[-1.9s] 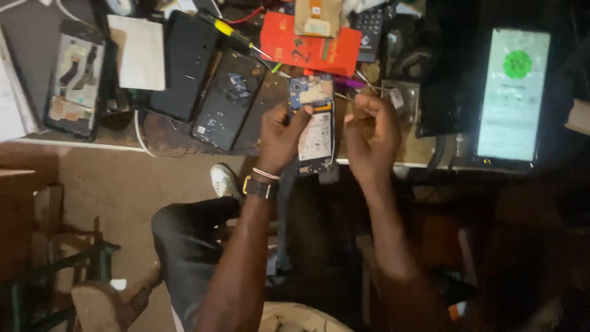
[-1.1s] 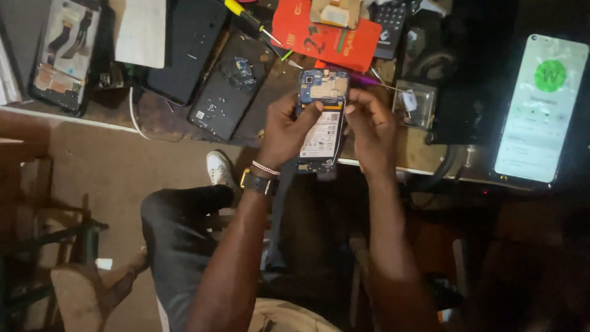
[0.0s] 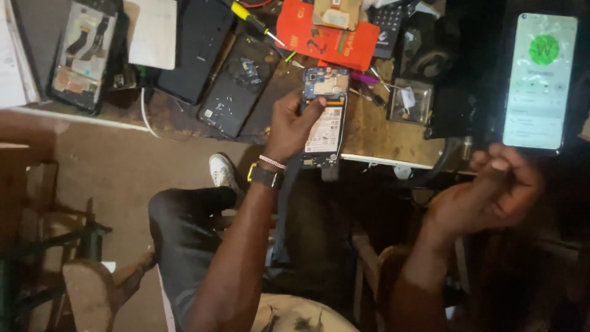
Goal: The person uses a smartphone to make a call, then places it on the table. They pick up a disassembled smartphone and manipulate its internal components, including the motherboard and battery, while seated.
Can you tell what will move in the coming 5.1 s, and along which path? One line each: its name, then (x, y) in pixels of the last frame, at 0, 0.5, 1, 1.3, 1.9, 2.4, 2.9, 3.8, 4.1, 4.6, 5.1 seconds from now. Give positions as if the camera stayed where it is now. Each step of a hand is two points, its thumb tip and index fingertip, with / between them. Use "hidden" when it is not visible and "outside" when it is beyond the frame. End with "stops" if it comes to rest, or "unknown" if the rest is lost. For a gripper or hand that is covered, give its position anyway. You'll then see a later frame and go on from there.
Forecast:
left hand: (323, 98)/(323, 103) (331, 98)/(324, 107) (329, 102)/(323, 109) (326, 101)/(321, 108) (329, 102)/(325, 108) (328, 101)/(322, 107) (329, 102)/(323, 108) (329, 108)/(326, 107) (330, 109)/(327, 108) (322, 104)/(321, 113) (312, 92)/(312, 110)
right hand: (502, 161)/(504, 157) (345, 104)/(345, 90) (343, 103)/(345, 97) (340, 100)/(341, 99) (340, 102)/(342, 100) (343, 102)/(341, 100) (342, 103)/(343, 100) (342, 109)/(345, 106) (342, 108)/(342, 105) (346, 98)/(347, 99) (358, 90)/(347, 99)

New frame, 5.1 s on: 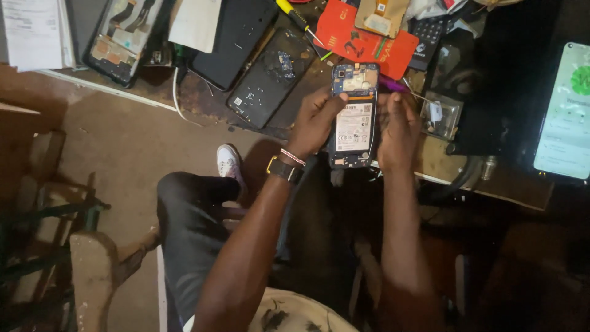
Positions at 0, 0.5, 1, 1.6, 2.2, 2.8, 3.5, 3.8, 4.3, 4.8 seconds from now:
disassembled smartphone with white battery and blue motherboard: (354, 115) (332, 135) (219, 267) (148, 230) (130, 242) (184, 258) (165, 269) (163, 268) (163, 268) (177, 262)
small blue circuit board: (285, 64) (285, 64) (285, 64) (285, 64) (276, 63) (203, 228) (157, 238) stops
left hand: (348, 92)/(346, 110) (311, 136)/(313, 141) (206, 233)/(235, 241) (108, 214)/(180, 214) (104, 230)/(142, 204) (172, 237)/(189, 209) (149, 245)/(181, 225) (149, 246)/(184, 227) (148, 246)/(183, 226) (165, 233)/(187, 232)
right hand: (395, 96)/(380, 103) (368, 156)/(369, 145) (222, 236)/(223, 234) (300, 65)/(298, 64) (278, 64)/(280, 63) (193, 236)/(201, 213) (158, 240)/(153, 233) (155, 238)/(150, 231) (156, 240)/(155, 233) (156, 248)/(159, 234)

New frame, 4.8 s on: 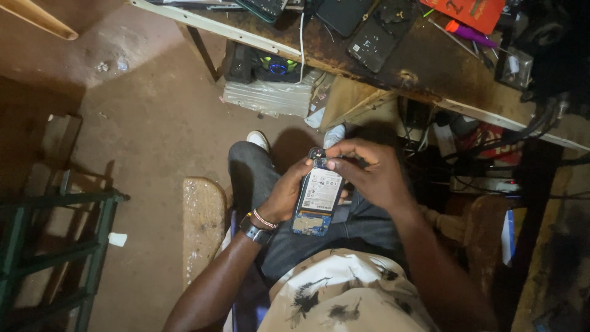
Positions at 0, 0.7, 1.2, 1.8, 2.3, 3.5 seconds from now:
disassembled smartphone with white battery and blue motherboard: (320, 192) (321, 193) (321, 193) (320, 194) (318, 193) (257, 275)
small blue circuit board: (324, 160) (330, 158) (327, 159) (325, 160) (322, 161) (221, 236)
left hand: (311, 163)/(327, 163) (315, 169)/(331, 161) (315, 169)/(331, 164) (316, 170)/(331, 162) (315, 169)/(326, 161) (219, 250)/(240, 251)
right hand: (328, 164)/(329, 152) (337, 154)/(340, 148) (332, 154)/(334, 148) (329, 156)/(331, 150) (328, 159)/(328, 150) (226, 235)/(224, 234)

